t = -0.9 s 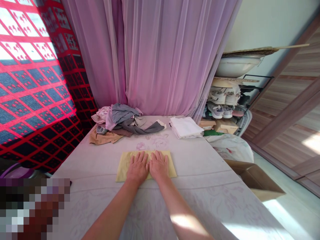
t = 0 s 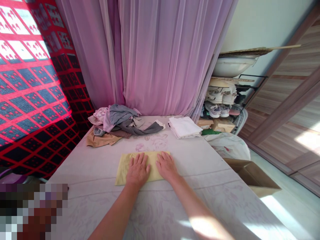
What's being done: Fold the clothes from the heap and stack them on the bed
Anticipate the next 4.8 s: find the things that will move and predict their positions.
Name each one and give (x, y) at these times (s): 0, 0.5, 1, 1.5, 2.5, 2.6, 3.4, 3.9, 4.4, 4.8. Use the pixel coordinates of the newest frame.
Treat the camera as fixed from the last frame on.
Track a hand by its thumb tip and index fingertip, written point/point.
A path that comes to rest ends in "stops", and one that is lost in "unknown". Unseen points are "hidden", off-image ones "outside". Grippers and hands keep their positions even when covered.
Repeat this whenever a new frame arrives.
yellow folded garment: (150, 167) (151, 166) (147, 166) (148, 166) (148, 165) (148, 165) (147, 172) (144, 174) (145, 173) (147, 173)
left hand: (149, 164)/(148, 156) (148, 165)/(147, 156) (157, 166)/(154, 158) (140, 167)/(137, 158) (122, 180)/(125, 180) (121, 178)/(124, 179) (120, 157)/(121, 155) (137, 168)/(133, 159) (136, 170)/(128, 160) (137, 167)/(133, 158)
right hand: (156, 161)/(156, 155) (160, 162)/(159, 155) (160, 163)/(159, 155) (160, 163)/(160, 155) (171, 178)/(166, 170) (171, 177)/(166, 170) (169, 154)/(167, 152) (148, 168)/(149, 158) (156, 169)/(157, 159) (156, 169)/(157, 159)

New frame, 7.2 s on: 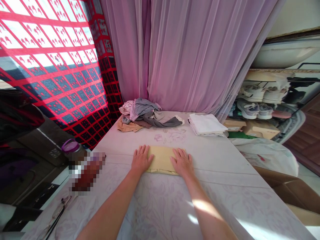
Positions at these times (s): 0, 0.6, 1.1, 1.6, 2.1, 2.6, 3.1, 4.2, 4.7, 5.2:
right hand: (173, 157)/(174, 151) (173, 158)/(174, 151) (155, 154)/(156, 148) (173, 156)/(174, 150) (173, 157)/(174, 150) (173, 157)/(175, 150) (173, 157)/(174, 150) (186, 162)/(182, 159) (187, 158)/(184, 157) (180, 149)/(176, 142)

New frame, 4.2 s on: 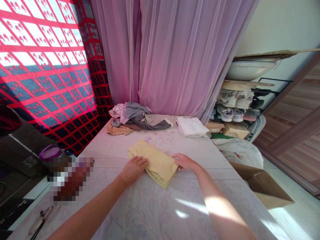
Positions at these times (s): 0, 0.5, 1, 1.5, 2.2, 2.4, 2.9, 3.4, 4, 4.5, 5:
yellow folded garment: (154, 162) (156, 160) (150, 156) (147, 155) (144, 160) (146, 157) (148, 157) (147, 162) (145, 159) stops
left hand: (144, 168)/(150, 164) (160, 184)/(158, 161) (153, 167)/(156, 163) (146, 161)/(150, 159) (135, 157)/(128, 151) (142, 158)/(141, 150) (149, 157)/(146, 150) (145, 157)/(144, 151) (141, 152)/(137, 150) (138, 152)/(140, 148) (138, 151)/(138, 151)
right hand: (175, 162)/(171, 159) (175, 157)/(173, 156) (168, 149)/(165, 143) (155, 153)/(154, 154) (154, 149)/(154, 152) (155, 147)/(155, 151) (155, 148)/(155, 149) (148, 152)/(145, 148) (157, 155)/(156, 154) (152, 155)/(150, 155) (151, 155)/(149, 156)

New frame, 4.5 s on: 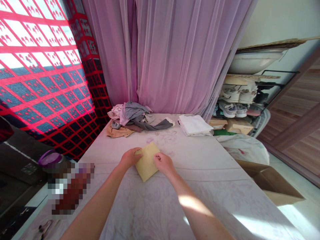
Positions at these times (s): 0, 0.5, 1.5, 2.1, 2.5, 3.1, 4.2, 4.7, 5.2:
yellow folded garment: (147, 162) (147, 162) (155, 161) (158, 154) (155, 159) (154, 161) (156, 159) stops
left hand: (141, 155)/(142, 150) (140, 154)/(140, 153) (140, 156)/(137, 156) (136, 159)/(136, 157) (131, 156)/(130, 151) (148, 162)/(144, 150) (143, 170)/(145, 165) (141, 170)/(143, 169) (140, 165)/(143, 164)
right hand: (155, 157)/(153, 158) (154, 157)/(151, 158) (165, 151)/(164, 154) (174, 147)/(170, 145) (177, 152)/(176, 145) (157, 163)/(157, 154) (154, 167)/(151, 168) (154, 170)/(150, 170) (155, 166)/(152, 165)

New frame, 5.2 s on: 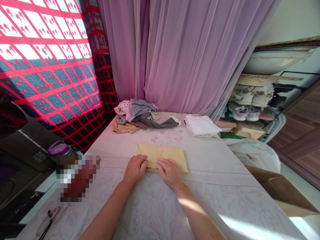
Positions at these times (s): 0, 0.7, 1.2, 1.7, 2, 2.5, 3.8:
left hand: (144, 161)/(148, 161) (152, 152)/(147, 144) (146, 153)/(142, 146) (141, 153)/(140, 149) (141, 153)/(140, 149) (140, 153)/(140, 150) (109, 148)/(118, 145)
right hand: (160, 164)/(156, 162) (166, 154)/(168, 147) (170, 155)/(173, 148) stops

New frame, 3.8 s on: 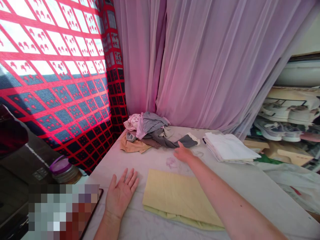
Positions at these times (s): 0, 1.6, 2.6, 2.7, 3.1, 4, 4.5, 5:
yellow folded garment: (180, 198) (180, 198) (180, 199) (179, 200) (186, 184) (196, 145) (195, 145) (195, 141)
grey garment with white cuff: (163, 141) (144, 143) stops
left hand: (116, 174)/(126, 168) (122, 173)/(128, 165) stops
right hand: (176, 153)/(175, 153) (140, 153)/(140, 152) (181, 184)/(180, 181) (181, 184)/(179, 181) (186, 172)/(185, 170) (191, 160)/(190, 152) (201, 162)/(192, 152) (203, 151)/(196, 145)

